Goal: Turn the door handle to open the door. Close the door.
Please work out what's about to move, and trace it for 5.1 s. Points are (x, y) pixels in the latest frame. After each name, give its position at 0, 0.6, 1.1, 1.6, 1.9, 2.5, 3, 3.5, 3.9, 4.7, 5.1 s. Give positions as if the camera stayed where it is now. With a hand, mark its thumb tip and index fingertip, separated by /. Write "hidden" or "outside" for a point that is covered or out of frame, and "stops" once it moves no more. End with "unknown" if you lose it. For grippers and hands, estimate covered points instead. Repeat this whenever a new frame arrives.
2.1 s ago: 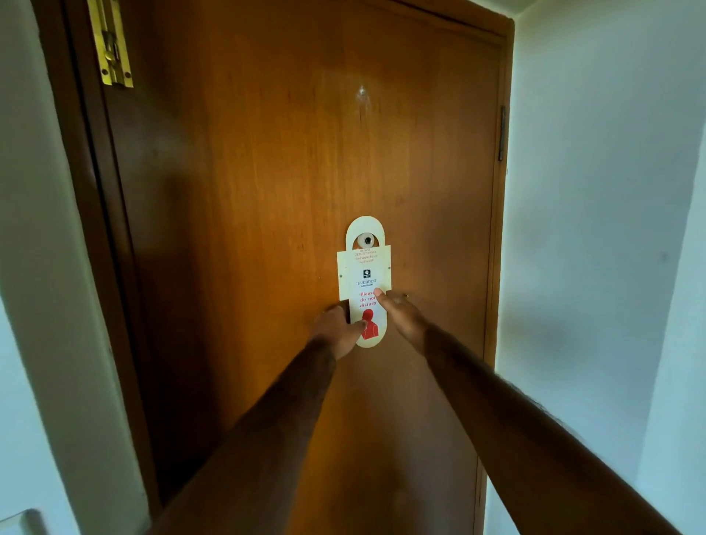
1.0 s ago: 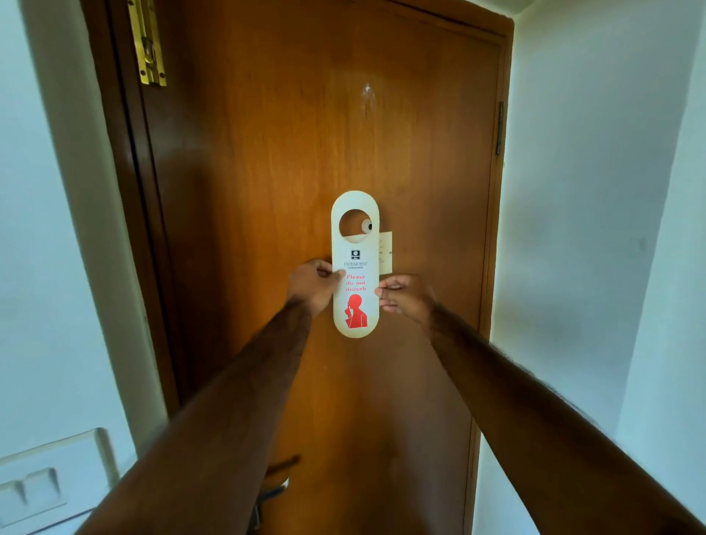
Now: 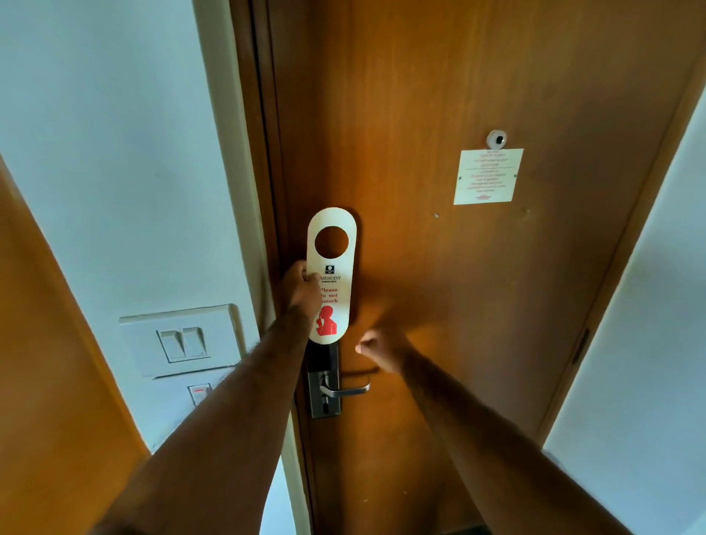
white do not disturb sign: (330, 276) (328, 273) (328, 274) (322, 284) (322, 302) (338, 367) (328, 471) outside outside outside outside
brown wooden door: (452, 259) (452, 259) (422, 271) (424, 284) (432, 293) (448, 336) (474, 381) (536, 443) (530, 422) (651, 474) (700, 471)
silver lever door handle: (346, 392) (336, 394) (332, 392) (333, 410) (336, 426) (359, 477) (396, 534) outside outside stops
left hand: (317, 275)/(313, 271) (315, 273)/(309, 269) (318, 276)/(310, 267) (318, 284)/(311, 276) (323, 298)/(319, 291) (332, 343)/(333, 337) (356, 410)/(353, 389) (394, 452)/(406, 414) outside/(499, 522) (432, 463)/(452, 460) outside
right hand: (358, 349)/(362, 353) (323, 404)/(335, 384) (321, 393)/(328, 399) (318, 409)/(345, 421) (309, 435)/(351, 411) (321, 506)/(374, 439) outside/(411, 497) outside outside outside outside

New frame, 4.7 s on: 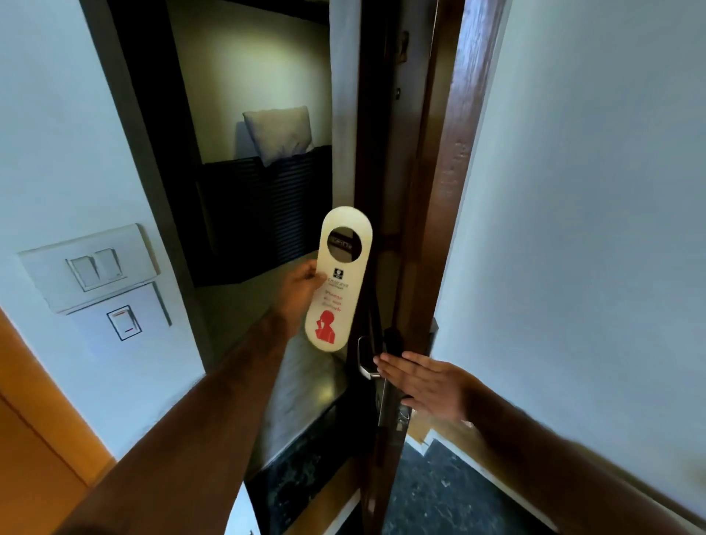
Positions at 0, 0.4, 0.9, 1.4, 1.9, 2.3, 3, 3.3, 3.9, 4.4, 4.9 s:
white do not disturb sign: (338, 279) (354, 329) (372, 345) (384, 357) (400, 398) (383, 397) hidden hidden hidden hidden hidden
brown wooden door: (406, 237) (421, 235) (439, 242) (436, 245) (428, 246) (415, 246) (348, 253) (329, 243) (294, 230) (283, 221) (270, 209)
silver lever door handle: (378, 348) (378, 348) (378, 348) (378, 348) (378, 348) (378, 348) (378, 348) (335, 351) (278, 345) (247, 325) (232, 309)
left hand: (322, 279)/(332, 274) (373, 344)/(367, 334) (367, 349)/(366, 352) (375, 362)/(371, 362) (399, 419)/(391, 389) (355, 344)/(352, 309) (364, 244)/(371, 199) (315, 240)/(313, 195) (252, 215)/(243, 174) (232, 196)/(200, 164) (216, 186)/(181, 159)
right hand: (403, 392)/(382, 360) (424, 392)/(404, 362) (438, 386)/(418, 359) (438, 386)/(419, 353) (430, 385)/(411, 355) (409, 389)/(387, 360) (328, 386)/(310, 362) (344, 387)/(327, 374) (281, 355)/(282, 325) (247, 342)/(251, 312) (230, 329)/(233, 303)

